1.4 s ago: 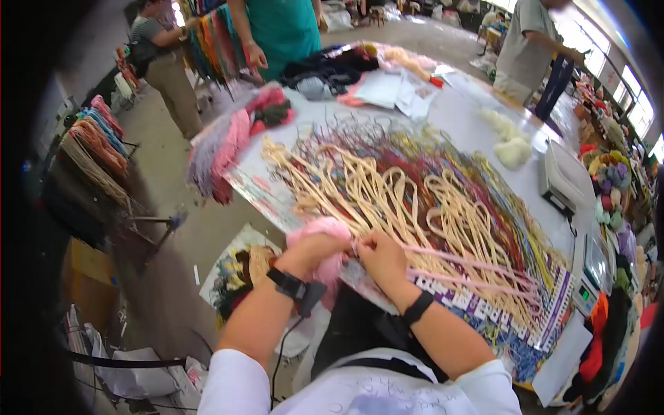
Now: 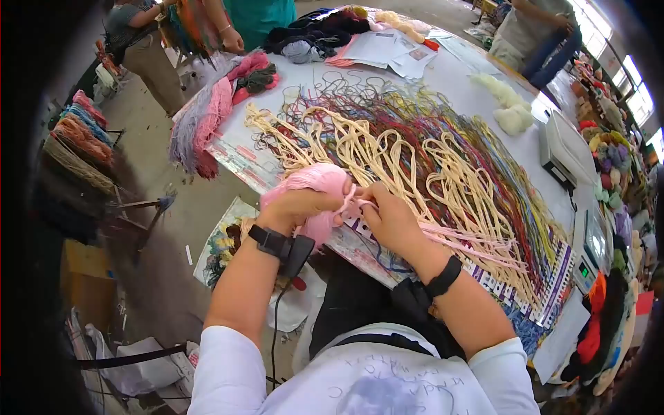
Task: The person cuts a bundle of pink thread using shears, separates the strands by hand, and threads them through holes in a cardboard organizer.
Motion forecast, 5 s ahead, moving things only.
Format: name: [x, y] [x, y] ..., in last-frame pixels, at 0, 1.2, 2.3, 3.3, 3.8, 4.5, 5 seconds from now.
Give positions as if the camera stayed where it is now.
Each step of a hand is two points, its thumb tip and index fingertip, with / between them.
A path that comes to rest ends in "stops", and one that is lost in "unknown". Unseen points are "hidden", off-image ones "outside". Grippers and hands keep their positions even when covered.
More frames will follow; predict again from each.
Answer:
pink thread bundle: [314, 189] [324, 220] [336, 274] [347, 277] [350, 276] stops
small bunch of pink strands: [431, 230] [282, 175] stops
left hand: [349, 203]/[355, 194] [338, 201]/[366, 187] [378, 290]/[380, 251] [381, 296]/[383, 256] [375, 284]/[385, 259] [364, 265]/[384, 254] [372, 272]/[394, 260]
right hand: [364, 205]/[367, 199] [348, 240]/[347, 224] [383, 304]/[381, 303] [391, 312]/[390, 310] [406, 291]/[406, 290] [392, 290]/[390, 290] [394, 287]/[391, 286]

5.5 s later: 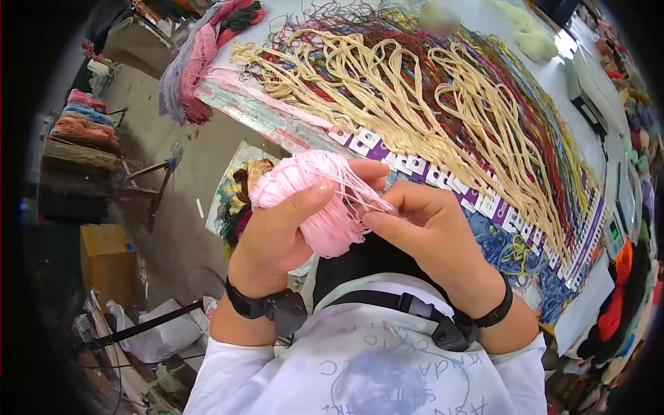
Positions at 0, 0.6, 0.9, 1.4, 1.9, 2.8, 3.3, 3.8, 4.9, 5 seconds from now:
pink thread bundle: [314, 187] [242, 180] [214, 175] [282, 136] [315, 136] [312, 136] [287, 130] [265, 118] [244, 159] [292, 168]
small bunch of pink strands: hidden [512, 185] [574, 256] [554, 179] [468, 159] [449, 151] [453, 151] [359, 136] [293, 107] [293, 107]
left hand: [328, 186]/[369, 167] [192, 162]/[210, 156] [141, 152]/[140, 152] [338, 128]/[346, 124] [360, 152]/[361, 149] [352, 139]/[352, 149] [295, 100]/[308, 94] [280, 95]/[281, 90] [230, 105]/[258, 91] [290, 129]/[336, 110]
right hand: [367, 221]/[370, 221] [599, 193]/[592, 202] unknown

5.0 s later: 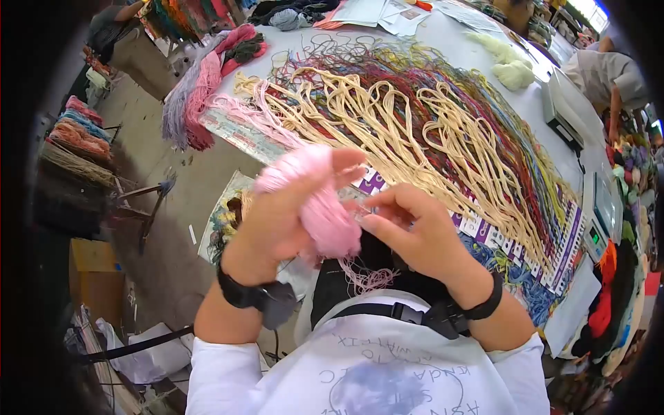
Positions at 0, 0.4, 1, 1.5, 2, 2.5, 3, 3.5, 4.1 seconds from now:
pink thread bundle: [316, 197] [331, 212] [334, 217] [341, 218] [342, 215] [345, 217] [347, 219] [344, 222] [335, 219]
left hand: [320, 166]/[349, 151] [341, 197]/[372, 177] [364, 226]/[374, 196] [373, 229]/[381, 202] [369, 227]/[383, 207] [367, 221]/[383, 207] [367, 219]/[383, 206] [366, 225]/[387, 206] [371, 236]/[378, 197]
right hand: [361, 230]/[366, 212] [381, 225]/[373, 224] [383, 249]/[381, 249] [394, 250]/[381, 253] [395, 248]/[386, 247] [391, 244]/[385, 232] [384, 252]/[386, 252] [380, 238]/[379, 236] [379, 245]/[379, 251]

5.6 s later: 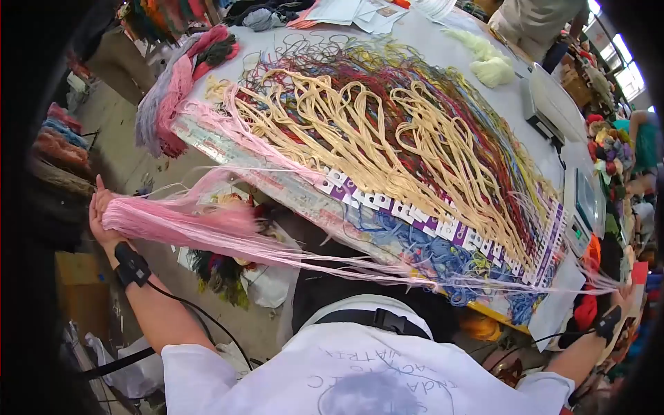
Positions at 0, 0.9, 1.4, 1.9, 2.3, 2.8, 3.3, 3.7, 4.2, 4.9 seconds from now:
pink thread bundle: [171, 223] [293, 177] [295, 175] [288, 172] [271, 167] [315, 162] [250, 165] [196, 137] [336, 217] [327, 223]
small bunch of pink strands: [498, 285] [433, 188] [432, 189] [426, 193] [435, 194] [449, 199] [411, 202] [250, 147] [277, 154] [277, 154]
left hand: [94, 194]/[99, 173] [336, 189]/[329, 202] [336, 185]/[334, 200] [318, 171]/[318, 181] [268, 141]/[275, 140] [330, 163]/[345, 151] [258, 135]/[265, 129] [176, 81]/[180, 79] [332, 186]/[356, 163] [344, 212]/[369, 193]
right hand: [632, 263]/[631, 251] [344, 181]/[347, 186] [346, 188]/[347, 189] [355, 201]/[350, 186] [361, 191]/[360, 185] [362, 175]/[368, 155] [364, 195]/[366, 174] [365, 191]/[365, 179] [348, 224]/[347, 213] [352, 242]/[349, 230]

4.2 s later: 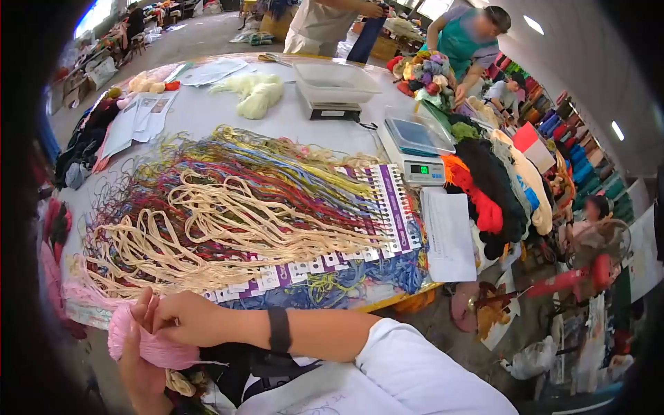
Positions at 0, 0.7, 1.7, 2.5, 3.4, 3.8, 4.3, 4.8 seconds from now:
pink thread bundle: [150, 342] [151, 348] [153, 353] [154, 353] [158, 355] stops
left hand: [130, 327]/[142, 297] [148, 338]/[161, 312] [168, 352]/[165, 324] [168, 350]/[169, 325] [156, 347]/[173, 321] [167, 356]/[168, 326] [170, 363]/[169, 329] [176, 365]/[170, 326]
right hand: [168, 339]/[164, 331] [184, 347]/[179, 339] [193, 350]/[193, 349] [196, 344]/[196, 345] [187, 355]/[192, 353] [191, 363]/[190, 362] [191, 366]/[191, 365] [190, 354]/[191, 354]

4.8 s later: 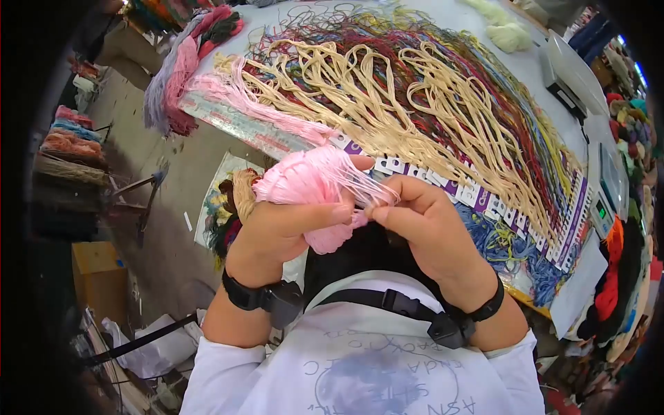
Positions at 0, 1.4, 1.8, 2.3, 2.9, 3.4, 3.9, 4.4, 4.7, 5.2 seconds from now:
pink thread bundle: [309, 187] [330, 155] [327, 154] [299, 144] [336, 137] [209, 105] [318, 153] [333, 180] [333, 181] [329, 173]
small bunch of pink strands: hidden [484, 168] [482, 168] [465, 163] [472, 170] [285, 118] [268, 104] stops
left hand: [348, 213]/[360, 162] [378, 162]/[372, 175] [376, 161]/[375, 173] [319, 123]/[325, 134] [389, 157]/[386, 153] [184, 57]/[186, 58] [343, 130]/[390, 132] [349, 158]/[391, 146] [354, 167]/[391, 153] [365, 187]/[374, 150]
right hand: [374, 212]/[370, 212] [388, 158]/[390, 161] [388, 162]/[390, 163] [401, 169]/[399, 156] [398, 142]/[400, 137] [404, 161]/[408, 156] [355, 186]/[359, 169] [372, 204]/[366, 199] [366, 208]/[366, 203] [388, 205]/[386, 207]

